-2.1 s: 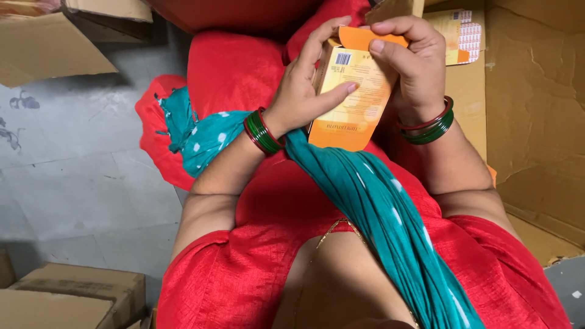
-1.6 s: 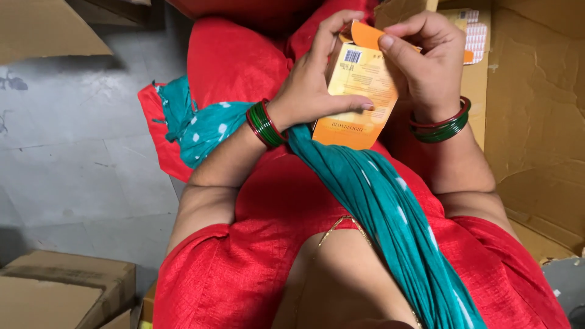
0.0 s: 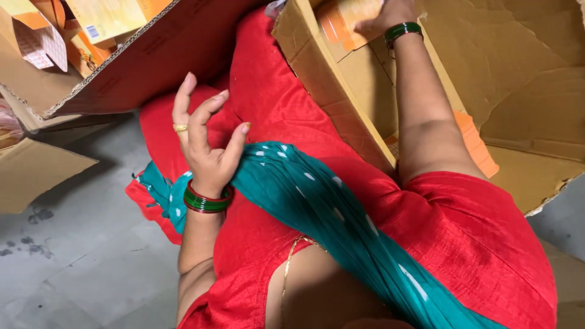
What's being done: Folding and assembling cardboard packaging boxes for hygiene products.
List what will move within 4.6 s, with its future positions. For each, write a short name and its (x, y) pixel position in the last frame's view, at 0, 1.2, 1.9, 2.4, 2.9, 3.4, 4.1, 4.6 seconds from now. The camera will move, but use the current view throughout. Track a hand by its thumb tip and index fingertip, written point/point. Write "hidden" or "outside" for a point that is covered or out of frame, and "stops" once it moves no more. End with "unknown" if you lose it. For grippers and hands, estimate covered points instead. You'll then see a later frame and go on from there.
orange and yellow product carton: (349, 22) (347, 58) (232, 121) (222, 141) (245, 159) (246, 154) hidden hidden
left hand: (246, 124)/(221, 101) (273, 153)/(203, 51) (211, 159)/(206, 109) (210, 152)/(185, 123) (216, 144)/(148, 115) (218, 153)/(183, 137) (230, 147)/(179, 113) (229, 126)/(217, 107)
right hand: (359, 37)/(386, 1) (347, 60)/(352, 41) (236, 150)/(225, 127) (229, 132)/(226, 109) (232, 129)/(233, 118) (235, 126)/(224, 117) unknown

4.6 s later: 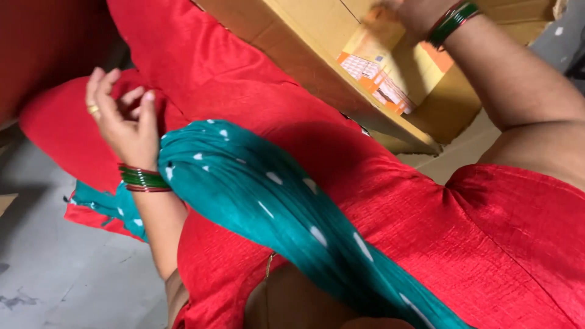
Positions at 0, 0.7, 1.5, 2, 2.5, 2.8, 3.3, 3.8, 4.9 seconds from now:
stack of flat orange cartons: (395, 62) (392, 62) (344, 3) outside (85, 101) (120, 105) (119, 108) (117, 112) (108, 96)
left hand: (148, 96)/(118, 77) (143, 94)/(123, 79) (169, 117)/(141, 89) outside/(207, 322) (69, 129)/(71, 75) (103, 128)/(118, 88) (97, 140)/(105, 101) (101, 132)/(104, 99) (105, 115)/(101, 92)
right hand: (409, 50)/(388, 17) (404, 74)/(369, 49) unknown

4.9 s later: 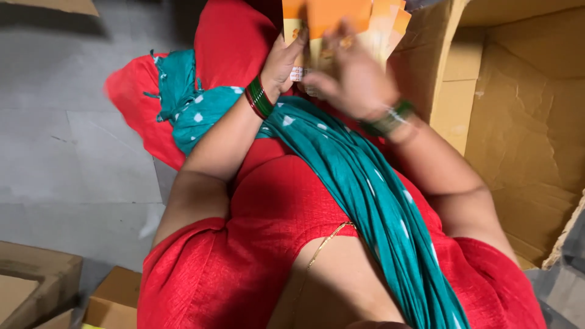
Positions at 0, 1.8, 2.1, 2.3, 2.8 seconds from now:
stack of flat orange cartons: (343, 32) (328, 51) (337, 44) (333, 29) (314, 49)
left hand: (308, 34)/(314, 22) (306, 39)/(317, 20) (307, 35)/(310, 15) (295, 23)/(307, 12) (294, 35)/(304, 28)
right hand: (310, 81)/(330, 33) outside/(507, 6) outside (298, 69)/(326, 10) (339, 27)/outside

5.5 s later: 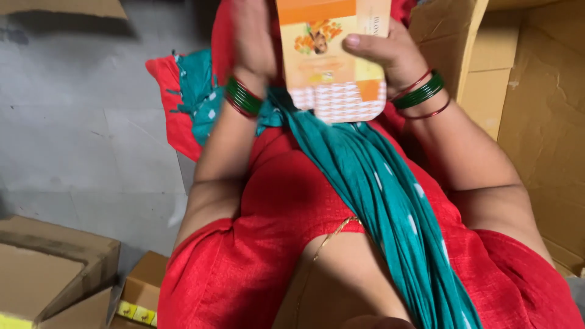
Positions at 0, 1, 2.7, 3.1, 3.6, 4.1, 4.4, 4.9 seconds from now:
stack of flat orange cartons: (334, 55) (322, 68) hidden (532, 35) (528, 39) (524, 25) (520, 13) outside
left hand: (254, 5)/outside (274, 7)/outside outside (352, 25)/(363, 14) (372, 38)/(383, 21) (434, 157)/(457, 117) (414, 117)/(433, 87) (351, 67)/(355, 26)
right hand: (348, 47)/(334, 24) (345, 76)/(324, 48) (575, 45)/outside (473, 52)/(510, 36) (543, 50)/(550, 44) (509, 128)/(545, 123) (481, 82)/(497, 71) (456, 27)/(489, 0)

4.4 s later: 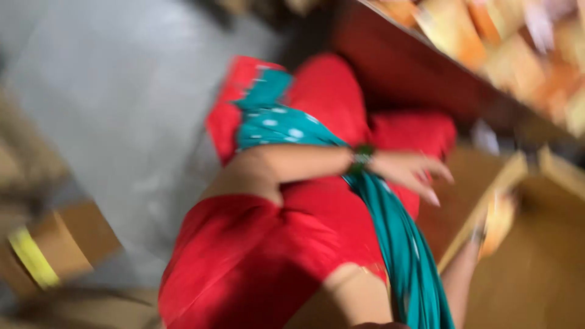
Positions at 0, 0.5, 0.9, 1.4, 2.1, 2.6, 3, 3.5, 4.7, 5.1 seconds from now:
orange and yellow product carton: hidden hidden hidden hidden (483, 161) (472, 124) (417, 138) (427, 153) hidden hidden
left hand: (432, 202)/(450, 181) (393, 142)/(407, 111) (401, 150)/(418, 121) (440, 214)/(491, 121) (447, 222)/(483, 127) (428, 146)/(436, 78) (411, 129)/(401, 116) (430, 141)/(434, 67) outside outside
right hand: (476, 187)/(490, 182) (471, 138)/(499, 128) (478, 150)/(505, 136) unknown

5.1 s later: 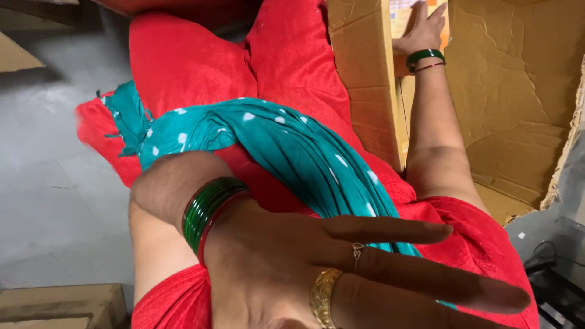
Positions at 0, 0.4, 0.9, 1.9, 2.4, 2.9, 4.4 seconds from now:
orange and yellow product carton: hidden outside (313, 58) (303, 103) (415, 8) hidden hidden
left hand: outside (314, 183)/(313, 85) (324, 83)/(294, 4) (308, 86)/(277, 43) (322, 130)/(261, 64) (322, 55)/(300, 6) (309, 59)/(298, 50)
right hand: (384, 43)/(415, 2) (450, 2)/outside (321, 65)/(341, 36) (323, 62)/(321, 51) (376, 48)/(398, 27) unknown

